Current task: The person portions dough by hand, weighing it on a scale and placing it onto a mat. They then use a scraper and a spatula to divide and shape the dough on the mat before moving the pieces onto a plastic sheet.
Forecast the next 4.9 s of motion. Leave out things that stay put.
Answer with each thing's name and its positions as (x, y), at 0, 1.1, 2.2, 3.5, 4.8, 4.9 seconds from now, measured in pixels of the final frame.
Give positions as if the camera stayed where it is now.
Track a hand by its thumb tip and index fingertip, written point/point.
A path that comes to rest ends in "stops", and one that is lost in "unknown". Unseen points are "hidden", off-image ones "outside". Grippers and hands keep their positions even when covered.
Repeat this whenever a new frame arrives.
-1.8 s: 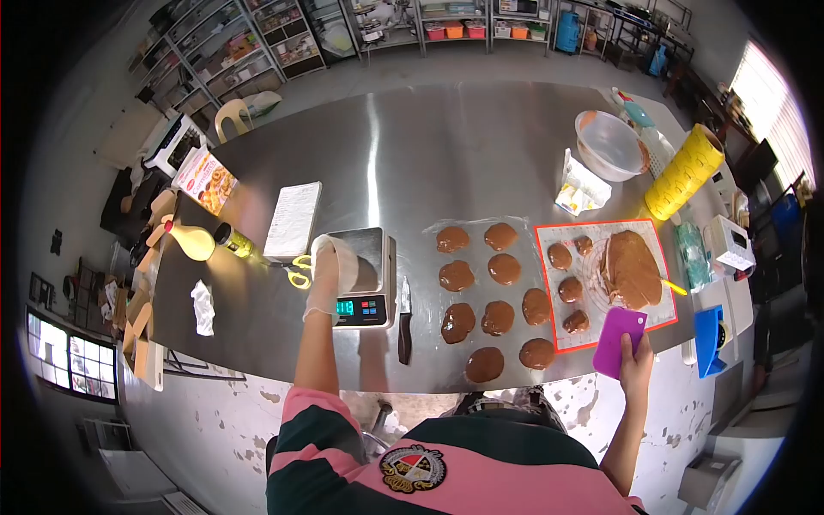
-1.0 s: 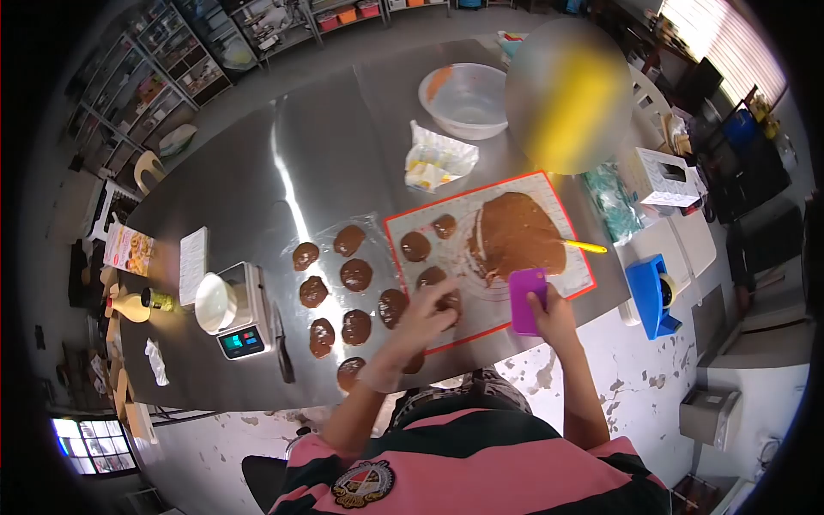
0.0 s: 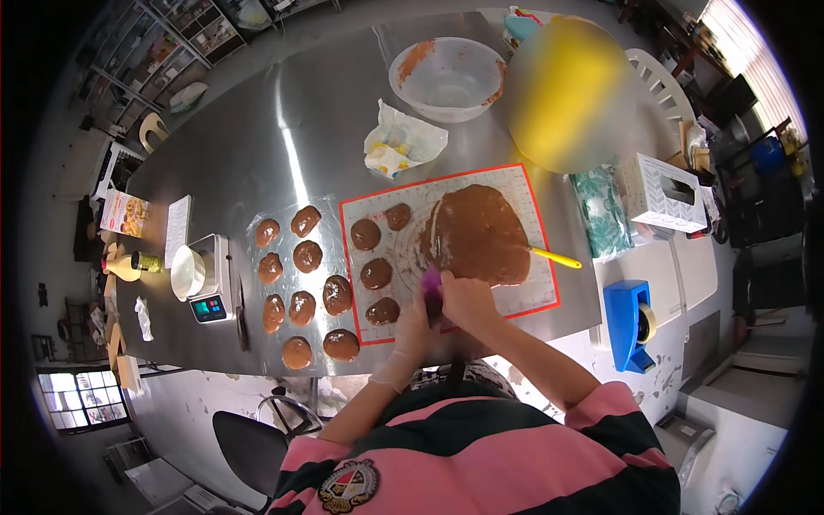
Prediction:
purple plastic dough scraper: (433, 288) (414, 291) (341, 334) (469, 302) (405, 288) (408, 279)
small brown dough piece: (434, 308) (174, 273) (203, 261) (420, 321) (351, 326) (349, 322)
left hand: (440, 320)/(419, 278) (144, 271)/(155, 271) (184, 272)/(180, 259) (413, 332)/(423, 320) (309, 329)/(324, 307) (307, 324)/(322, 303)
right hand: (440, 291)/(448, 287) (413, 283)/(423, 273) (336, 328)/(354, 319) (469, 299)/(482, 290) (410, 305)/(411, 297) (410, 297)/(410, 288)

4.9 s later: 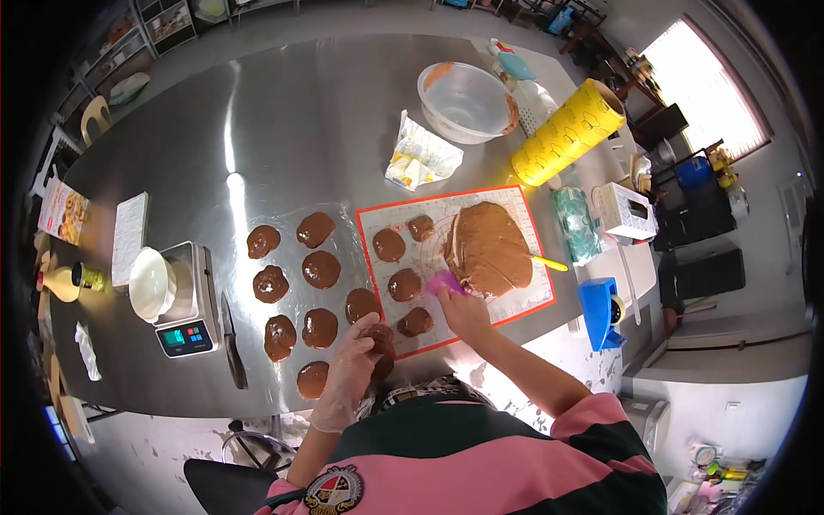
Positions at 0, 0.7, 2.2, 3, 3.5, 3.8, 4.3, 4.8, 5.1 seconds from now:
purple plastic dough scraper: (444, 287) (460, 262) (551, 327) (562, 278) (574, 283) (575, 264) (552, 259) (534, 270) (519, 265)
yellow spatula: (536, 259) (536, 259) (536, 259) (536, 259) (532, 269) (517, 277) (521, 278) (507, 288) (503, 287)
small brown dough piece: (379, 337) (367, 342) (462, 303) stops
large mass of brown dough: (491, 248) (491, 248) (491, 248) (491, 248) (491, 248) (491, 245) (513, 240) (500, 239) (500, 239)
left hand: (371, 342)/(375, 318) (356, 349)/(363, 325) (469, 282)/(464, 259) (511, 297)/(510, 292) (560, 275)/(561, 282) (532, 278)/(541, 281) (539, 282)/(540, 296) (519, 280)/(533, 287) (515, 285)/(522, 295)
right hand: (448, 304)/(448, 295) (470, 270)/(469, 261) (557, 320)/(560, 319) (565, 268)/(559, 262) (577, 268)/(562, 274) (581, 254)/(566, 256) (555, 260)/(555, 257) (541, 281)/(540, 273) (529, 279)/(527, 267)

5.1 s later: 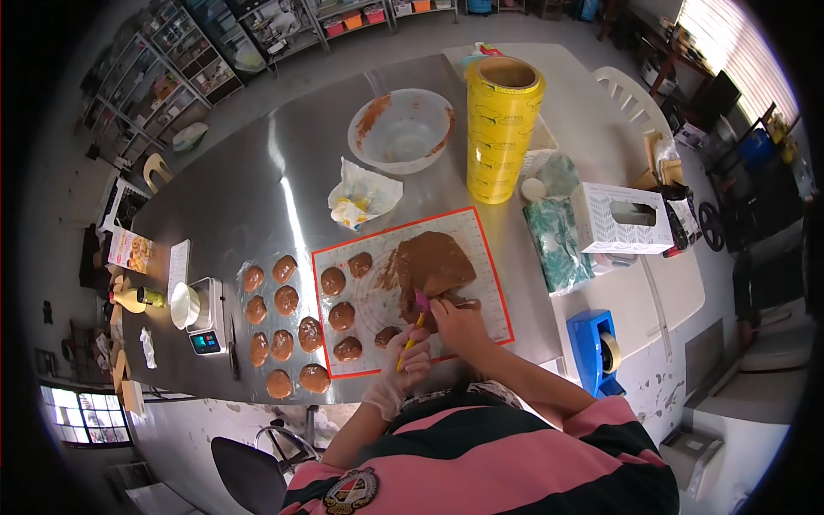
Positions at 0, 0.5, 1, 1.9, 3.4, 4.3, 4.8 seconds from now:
purple plastic dough scraper: (424, 304) (454, 283) (489, 281) (481, 284) (458, 255) (482, 250) (486, 264)
left hand: (414, 325)/(410, 338) (400, 330)/(397, 343) (429, 328)/(423, 334) (426, 336)/(431, 350) (418, 341)/(420, 332) (420, 334)/(414, 323) (422, 337)/(422, 331)
right hand: (437, 318)/(435, 306) (453, 276)/(461, 273) (492, 272)/(495, 269) (485, 279)/(488, 271) (461, 254)/(459, 245) (483, 244)/(484, 239) (486, 263)/(491, 256)

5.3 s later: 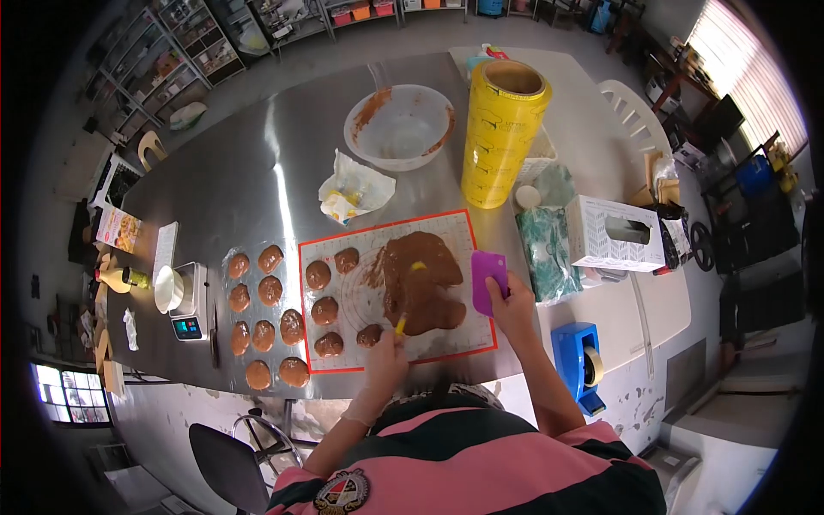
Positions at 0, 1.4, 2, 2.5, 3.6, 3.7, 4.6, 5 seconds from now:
purple plastic dough scraper: (489, 281) (431, 294) (452, 263) (449, 271) (447, 271) (445, 275) (436, 305) (431, 296)
yellow spatula: (402, 322) (405, 324) (403, 320) (403, 324) (413, 316) (412, 316) (417, 306) (411, 298)
left hand: (398, 340)/(397, 337) (400, 339)/(399, 336) (395, 334)/(396, 334) (397, 336)/(400, 336) (409, 330)/(405, 326) (408, 329)/(404, 325) (408, 323)/(406, 322) (403, 316)/(402, 315)
right hand: (492, 279)/(495, 276) (439, 294)/(438, 284) (459, 260)/(462, 256) (454, 268)/(446, 259) (453, 264)/(456, 261) (451, 269)/(454, 265) (456, 303)/(452, 297) (453, 300)/(442, 295)

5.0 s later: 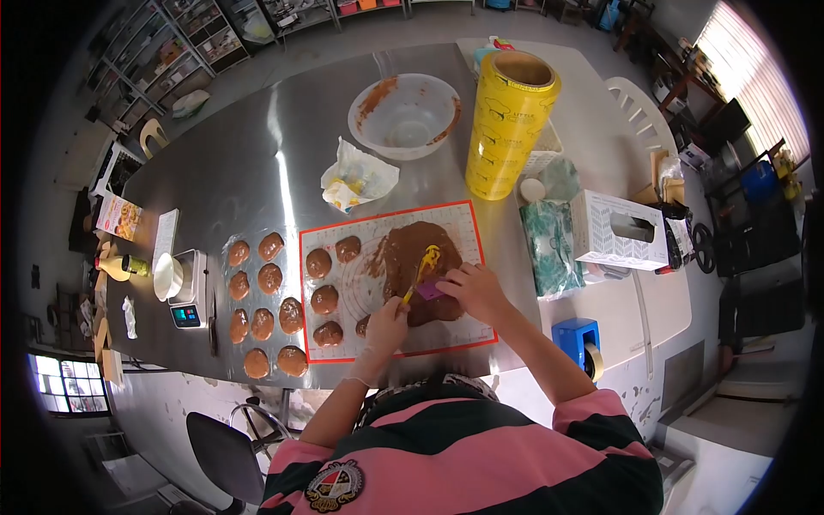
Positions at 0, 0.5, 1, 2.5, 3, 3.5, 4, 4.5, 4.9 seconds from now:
purple plastic dough scraper: (433, 287) (440, 260) (430, 273) (483, 284) (493, 281) (484, 281) (486, 281) (410, 304) (403, 272)
yellow spatula: (412, 288) (408, 288) (408, 291) (414, 316) (395, 305) (400, 321) (391, 292) (403, 307) (398, 311)
left hand: (404, 306)/(402, 306) (397, 305)/(397, 304) (399, 306)/(398, 305) (402, 333)/(406, 336) (387, 326)/(395, 336) (382, 335)/(387, 336) (386, 317)/(382, 323) (399, 316)/(399, 330) (394, 322)/(394, 339)
right hand: (455, 291)/(444, 286) (451, 257)/(452, 250) (442, 269)/(436, 261) (490, 288)/(495, 284) (499, 286)/(505, 284) (493, 280)/(499, 278) (489, 285)/(498, 284) (423, 318)/(418, 304) (415, 282)/(414, 273)

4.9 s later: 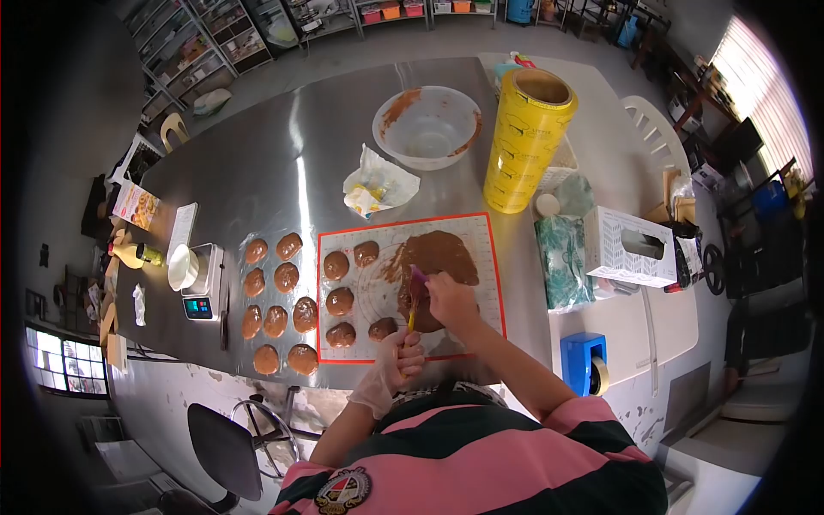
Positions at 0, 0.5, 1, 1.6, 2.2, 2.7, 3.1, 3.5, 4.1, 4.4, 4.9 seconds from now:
purple plastic dough scraper: (420, 278) (418, 297) (418, 292) (456, 282) (507, 292) (479, 280) (496, 273) (487, 258) (441, 238) (446, 254) (453, 257)
yellow spatula: (412, 315) (412, 313) (413, 316) (375, 299) (393, 290) (423, 313) (387, 291) (392, 297) (377, 297) (373, 297) (402, 296)
large mass of brown dough: (436, 269) (436, 269) (436, 269) (436, 269) (438, 277) (435, 278) (435, 280) (436, 278) (434, 285) (430, 286) (424, 287)
left hand: (407, 326)/(407, 342) (410, 324)/(411, 334) (412, 330)/(414, 341) (373, 322)/(385, 332) (397, 312)/(393, 317) (415, 330)/(413, 332) (383, 312)/(388, 318) (387, 316)/(392, 328) (375, 314)/(383, 323) (370, 318)/(376, 326) (398, 309)/(398, 329)
right hand: (430, 289)/(430, 280) (423, 310)/(425, 305) (428, 303)/(432, 298) (458, 274)/(462, 272) (511, 283)/(512, 281) (485, 273)/(487, 271) (499, 264)/(503, 264) (490, 250)/(500, 249) (431, 235)/(435, 229) (459, 254)/(466, 253) (455, 259)/(461, 251)

